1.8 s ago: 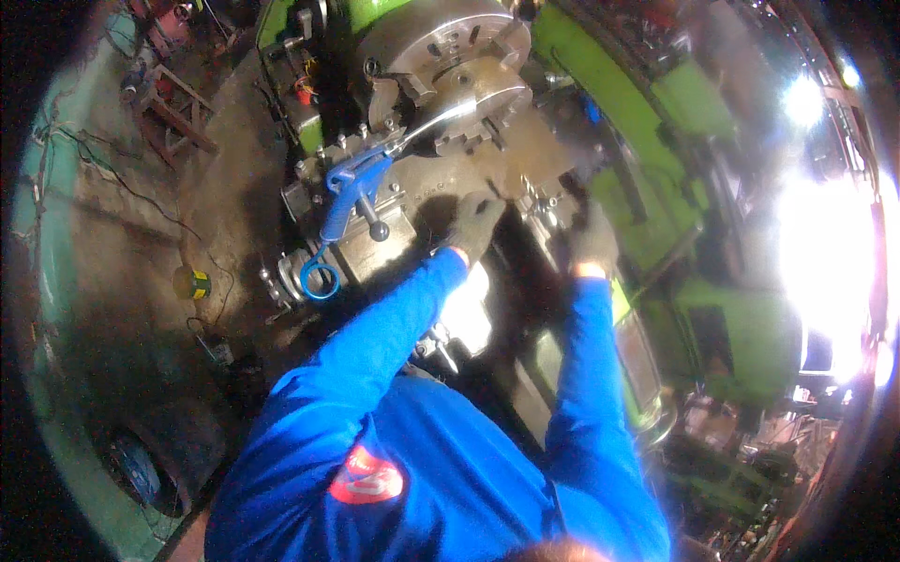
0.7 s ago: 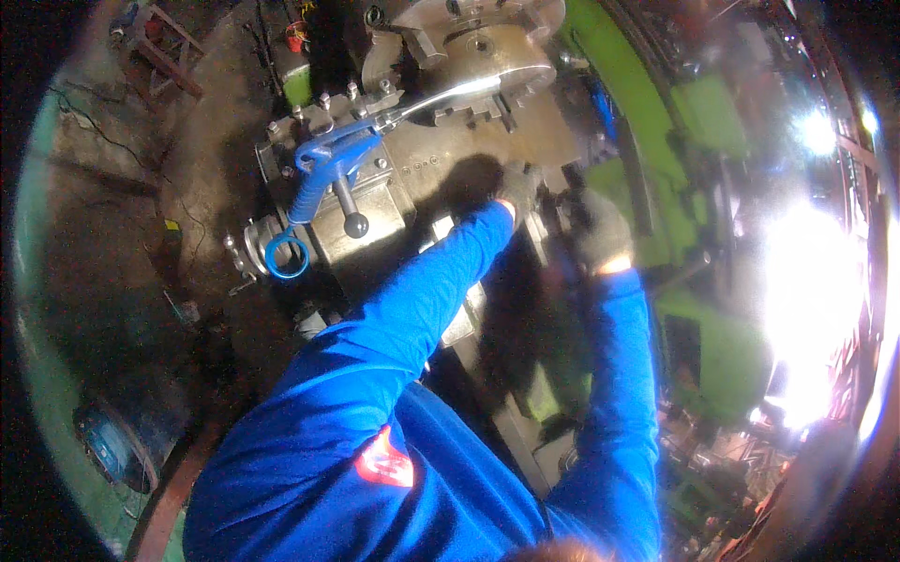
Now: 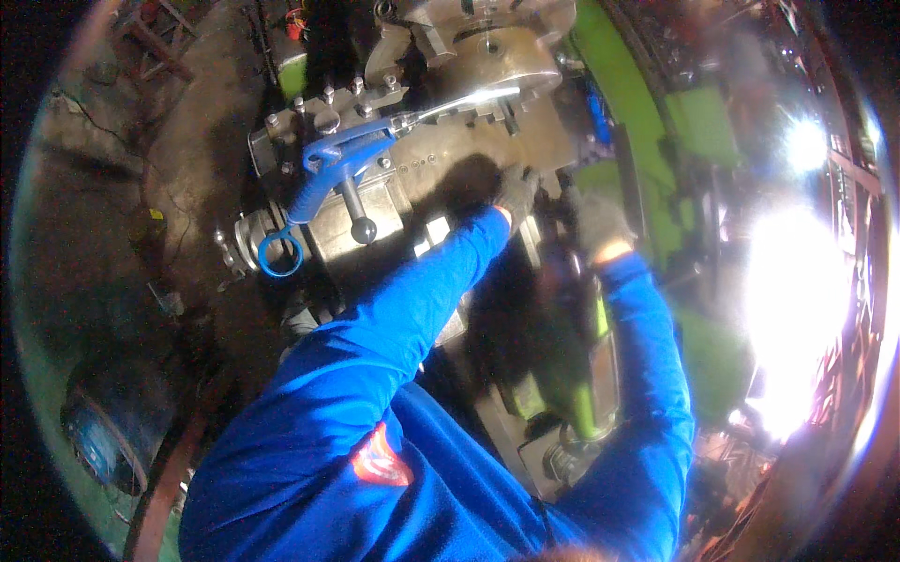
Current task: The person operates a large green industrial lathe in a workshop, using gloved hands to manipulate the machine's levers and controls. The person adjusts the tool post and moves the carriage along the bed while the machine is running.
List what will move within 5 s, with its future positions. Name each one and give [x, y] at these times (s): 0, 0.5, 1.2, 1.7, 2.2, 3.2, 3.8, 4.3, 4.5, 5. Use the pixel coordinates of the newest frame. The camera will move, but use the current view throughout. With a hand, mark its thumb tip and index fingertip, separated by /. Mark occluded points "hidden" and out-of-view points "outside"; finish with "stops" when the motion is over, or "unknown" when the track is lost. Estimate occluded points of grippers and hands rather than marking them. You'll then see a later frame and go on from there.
long-handled steel chuck key: [588, 214] [502, 217] [580, 193] [585, 196] [603, 189] [579, 192] [582, 199] [563, 227] [512, 183] [532, 155]
steel drill chuck with bit: [551, 191] [539, 196] [542, 208] [542, 208] [542, 208] [542, 208] [542, 208] [543, 215] [546, 213] [542, 206]
left hand: [540, 174]/[539, 172] [514, 182]/[511, 177] [411, 248]/[406, 226] [410, 244]/[407, 221] [405, 240]/[403, 219] [406, 242]/[401, 230] [407, 239]/[401, 229] [409, 243]/[403, 223] [407, 242]/[402, 226] [396, 235]/[391, 221]
right hand: [577, 221]/[569, 200] [573, 181]/[565, 177] [565, 206]/[581, 187] [569, 211]/[568, 194] [568, 196]/[563, 189] [561, 204]/[562, 193] [569, 211]/[571, 204] [520, 238]/[544, 222] [499, 182]/[524, 171] [508, 175]/[498, 159]

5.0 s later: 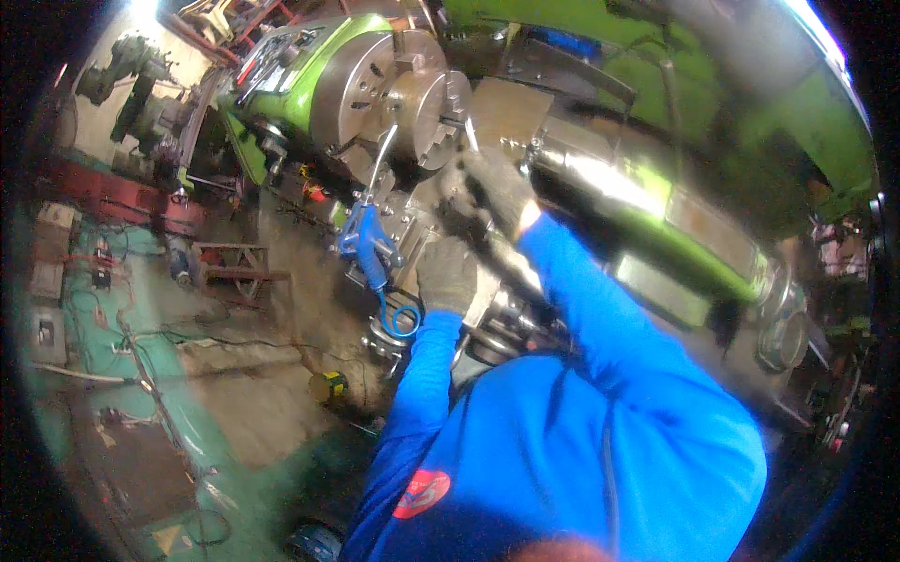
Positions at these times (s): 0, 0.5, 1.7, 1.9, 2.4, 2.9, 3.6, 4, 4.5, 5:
long-handled steel chuck key: [471, 138] [570, 121] [573, 125] [555, 107] [541, 146] [534, 148] hidden hidden hidden hidden
steel drill chuck with bit: [543, 153] [543, 153] [543, 153] [543, 153] [529, 157] [555, 157] [545, 159] [562, 159] stops
left hand: [469, 257]/[461, 252] [471, 255]/[463, 244] [477, 257]/[470, 249] [476, 259]/[468, 249] [472, 257]/[463, 250] [548, 151]/[516, 160] [538, 146]/[522, 137] [551, 140]/[541, 134] [546, 138]/[540, 133] [542, 141]/[534, 134]
right hand: [467, 163]/[461, 160] [562, 125]/[567, 115] [570, 134]/[558, 126] [561, 129]/[551, 127] [537, 142]/[528, 157] [625, 170]/[628, 160] [623, 171]/[626, 165] [631, 168]/[645, 167] stops

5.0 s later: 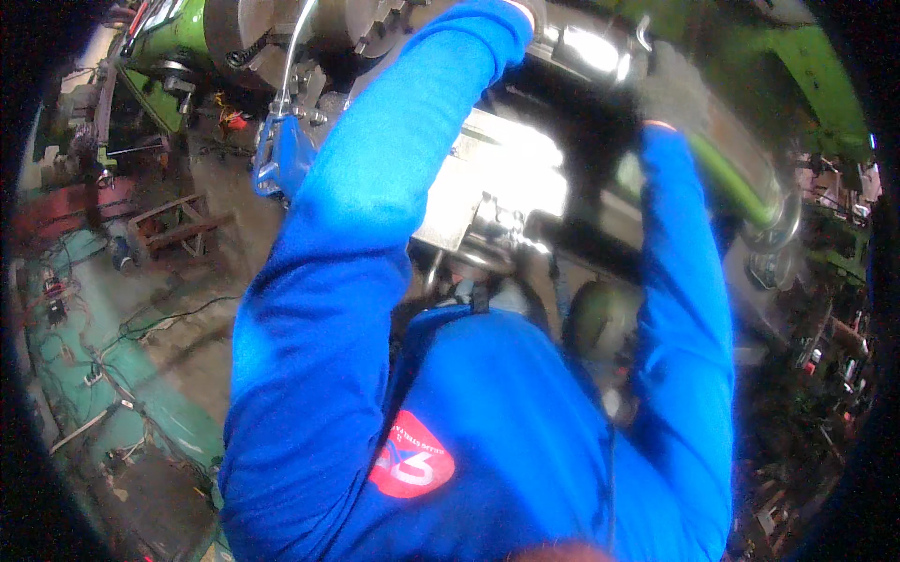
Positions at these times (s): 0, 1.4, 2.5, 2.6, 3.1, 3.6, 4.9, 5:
steel drill chuck with bit: [548, 38] [557, 39] [509, 35] stops
left hand: [521, 15]/[508, 7] [544, 32]/[518, 27] [455, 178]/[434, 158] [452, 176]/[432, 158] [449, 175]/[433, 159] [451, 175]/[437, 159] [453, 172]/[434, 146] [456, 170]/[437, 142]
right hand: [638, 50]/[656, 57] [643, 53]/[656, 49] [481, 79]/[480, 76] [480, 83]/[477, 78] [471, 76]/[475, 76] [476, 75]/[482, 73] [484, 66]/[471, 59] [480, 69]/[471, 59]

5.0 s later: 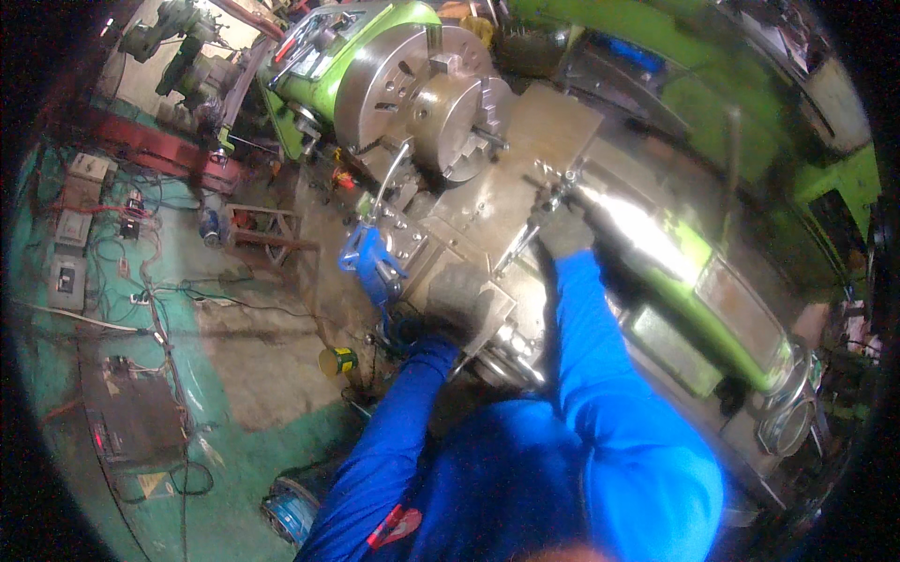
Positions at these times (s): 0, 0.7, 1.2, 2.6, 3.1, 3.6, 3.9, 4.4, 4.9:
long-handled steel chuck key: [520, 244] [534, 240] [532, 243] [521, 240] [523, 201] [516, 211] [516, 240] [560, 246] [526, 236]
right hand: [545, 207]/[542, 195] [548, 214]/[548, 200] [542, 219]/[543, 209] [538, 209]/[534, 203] [536, 199]/[545, 196] [536, 202]/[535, 195] [550, 211]/[547, 201] [565, 210]/[552, 216] [534, 207]/[539, 200]

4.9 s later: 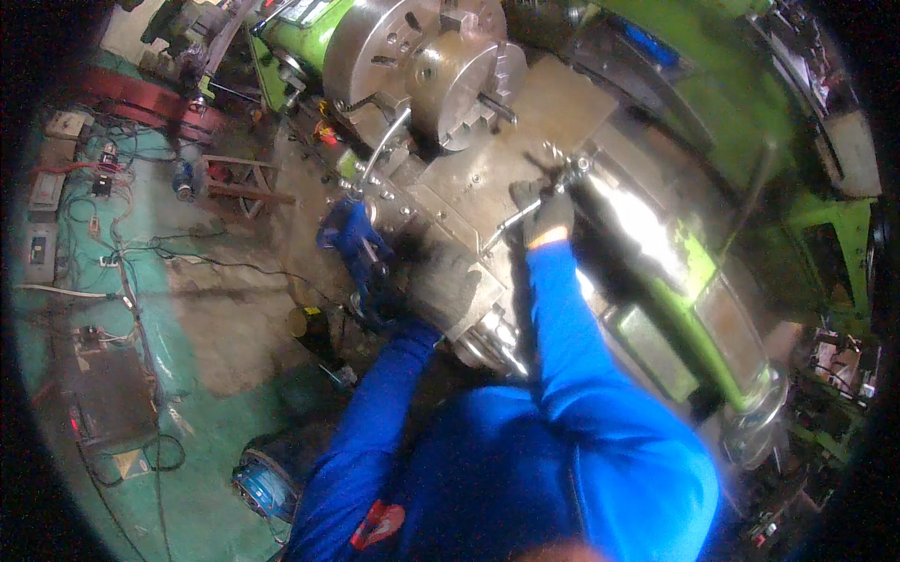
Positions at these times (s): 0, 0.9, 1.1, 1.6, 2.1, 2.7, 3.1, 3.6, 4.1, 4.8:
long-handled steel chuck key: [520, 215] [559, 240] [618, 202] hidden hidden hidden hidden hidden [649, 132] [536, 261]
left hand: [478, 277]/[471, 258] [484, 274]/[477, 251] [485, 272]/[477, 251] [488, 271]/[488, 257] [493, 265]/[505, 250] [498, 262]/[503, 251] [503, 275]/[508, 265] [491, 271]/[492, 263] [488, 272]/[481, 264] [519, 298]/[514, 290]
right hand: [533, 185]/[538, 179] [567, 239]/[560, 241] [596, 204]/[603, 196] [594, 177]/[612, 171] [597, 177]/[630, 162] [605, 175]/[618, 168] [604, 171]/[629, 158] [599, 142]/[628, 150] [593, 139]/[616, 130] [538, 272]/[543, 255]

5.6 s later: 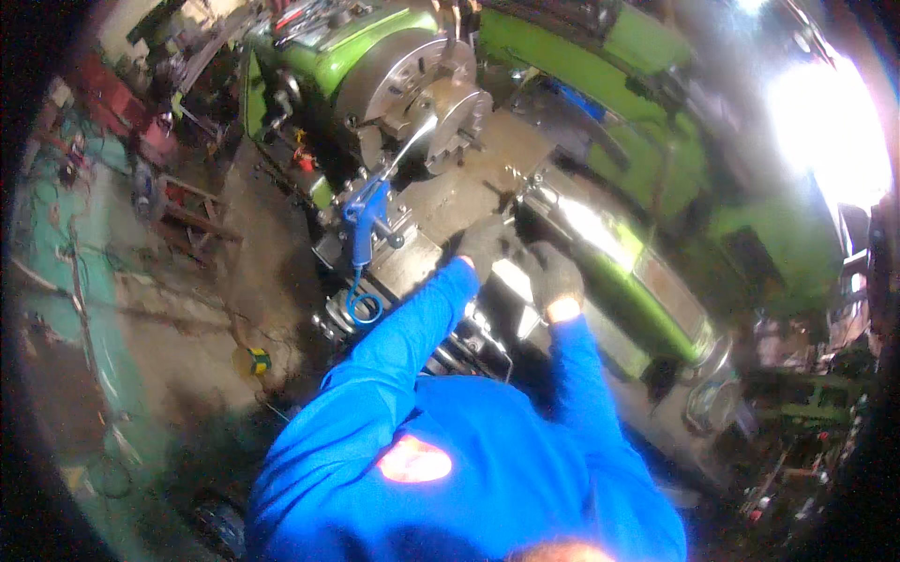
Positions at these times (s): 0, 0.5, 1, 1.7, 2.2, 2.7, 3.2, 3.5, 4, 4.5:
long-handled steel chuck key: [515, 232] [518, 211] [519, 212] [520, 214] [534, 235] [545, 228] [547, 231] hidden hidden hidden
left hand: [502, 221]/[509, 223] [511, 201]/[516, 209] [511, 202]/[518, 212] [518, 211]/[519, 217] [513, 204]/[515, 208] [524, 205]/[520, 197] [517, 195]/[523, 195] [519, 194]/[518, 196] [538, 220]/[530, 213] [510, 299]/[517, 283]
right hand: [526, 254]/[532, 248] [528, 233]/[531, 224] [539, 232]/[540, 221] [528, 232]/[533, 224] [540, 248]/[544, 243] [536, 242]/[542, 239] [538, 239]/[541, 232] [523, 246]/[522, 240] [510, 243]/[511, 232] [546, 210]/[553, 198]

